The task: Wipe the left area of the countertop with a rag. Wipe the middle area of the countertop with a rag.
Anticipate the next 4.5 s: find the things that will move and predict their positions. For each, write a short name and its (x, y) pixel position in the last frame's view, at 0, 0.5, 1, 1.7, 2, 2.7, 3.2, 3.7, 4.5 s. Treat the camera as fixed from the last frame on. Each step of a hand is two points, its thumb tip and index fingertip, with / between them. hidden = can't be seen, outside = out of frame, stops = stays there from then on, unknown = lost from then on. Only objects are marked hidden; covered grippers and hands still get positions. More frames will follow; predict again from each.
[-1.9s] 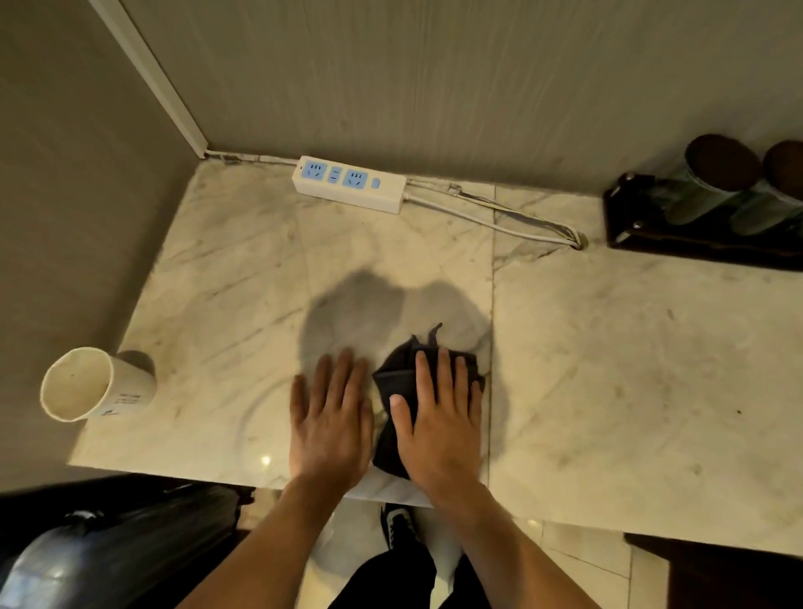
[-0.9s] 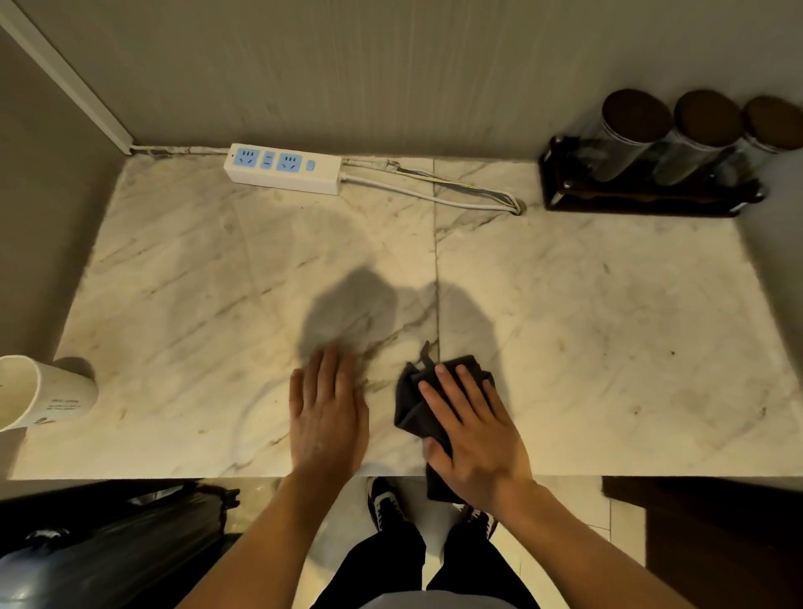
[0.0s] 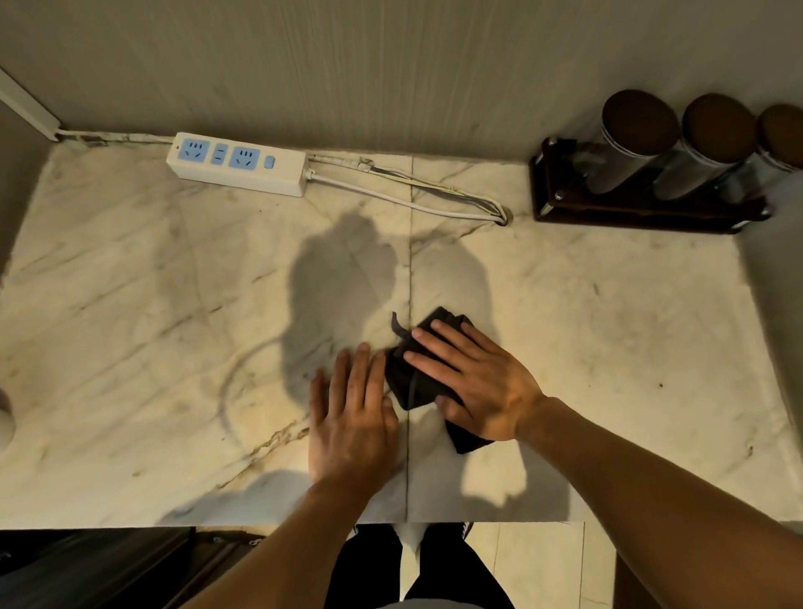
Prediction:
dark gray rag: (442, 373) (437, 300) (463, 266) (494, 304) (499, 337) (503, 424) (518, 459) (526, 428) (518, 335)
left hand: (385, 399)/(373, 356) (388, 400)/(374, 355) (388, 398)/(377, 356) (386, 399)/(375, 356) (384, 403)/(374, 359) (390, 399)/(377, 356) (410, 381)/(398, 343) (440, 373)/(419, 334) (439, 372)/(418, 337)
right hand: (438, 391)/(410, 345) (431, 317)/(414, 271) (447, 269)/(458, 230) (473, 303)/(502, 269) (477, 334)/(508, 299) (479, 424)/(508, 384) (507, 479)/(503, 420) (523, 451)/(499, 397) (511, 351)/(495, 303)

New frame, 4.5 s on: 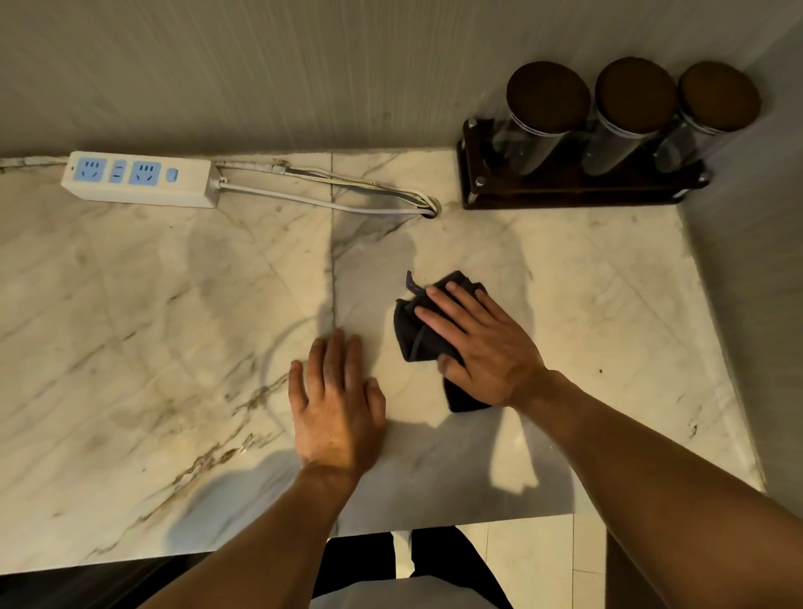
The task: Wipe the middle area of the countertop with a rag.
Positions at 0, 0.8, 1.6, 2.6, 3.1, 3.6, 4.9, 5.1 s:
dark gray rag: (445, 334) (467, 258) (495, 294) (510, 408) (525, 440) (533, 414) (549, 261) (563, 256)
left hand: (366, 380)/(346, 344) (370, 381)/(347, 342) (369, 384)/(346, 345) (370, 382)/(349, 339) (400, 382)/(375, 341) (438, 366)/(410, 331) stops
right hand: (442, 350)/(423, 301) (449, 256)/(466, 216) (476, 292)/(513, 262) (490, 406)/(527, 370) (519, 460)/(512, 402) (536, 437)/(510, 382) (535, 263)/(542, 220) (546, 252)/(569, 215)

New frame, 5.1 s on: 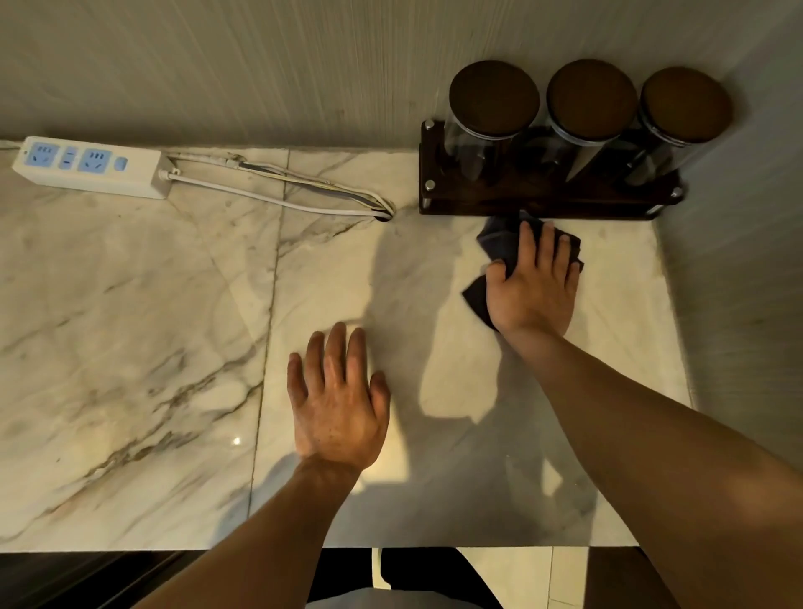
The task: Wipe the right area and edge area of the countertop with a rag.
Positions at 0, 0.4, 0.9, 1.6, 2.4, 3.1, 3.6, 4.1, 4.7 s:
dark gray rag: (521, 267) (530, 286) (536, 353) (545, 465) (556, 425) (562, 325) (588, 267) (608, 274) (620, 346)
left hand: (376, 375)/(350, 335) (375, 374)/(350, 335) (376, 376)/(354, 334) (379, 385)/(360, 342) (437, 392)/(408, 349) stops
right hand: (501, 262)/(529, 224) (513, 272)/(558, 254) (507, 343)/(567, 326) (516, 462)/(570, 424) (548, 450)/(536, 388) (549, 335)/(547, 281) (569, 261)/(589, 223) (600, 270)/(635, 241) (612, 344)/(653, 316)

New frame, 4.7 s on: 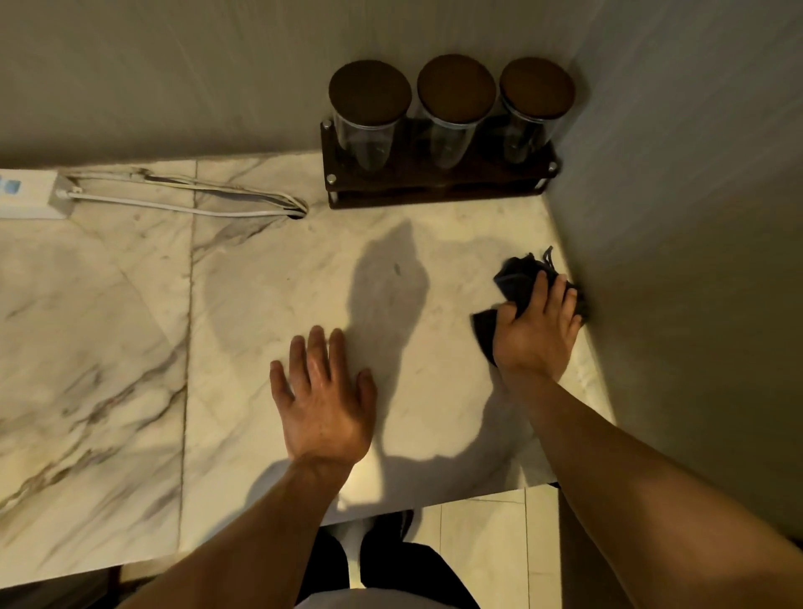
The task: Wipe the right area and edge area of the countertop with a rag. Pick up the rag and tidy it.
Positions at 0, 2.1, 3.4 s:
dark gray rag: (524, 308) (341, 593) (112, 445)
left hand: (361, 374)/(330, 338) (286, 460)/(324, 471) (58, 512)/(57, 506)
right hand: (516, 306)/(548, 276) (381, 523)/(317, 534) (159, 380)/(139, 349)

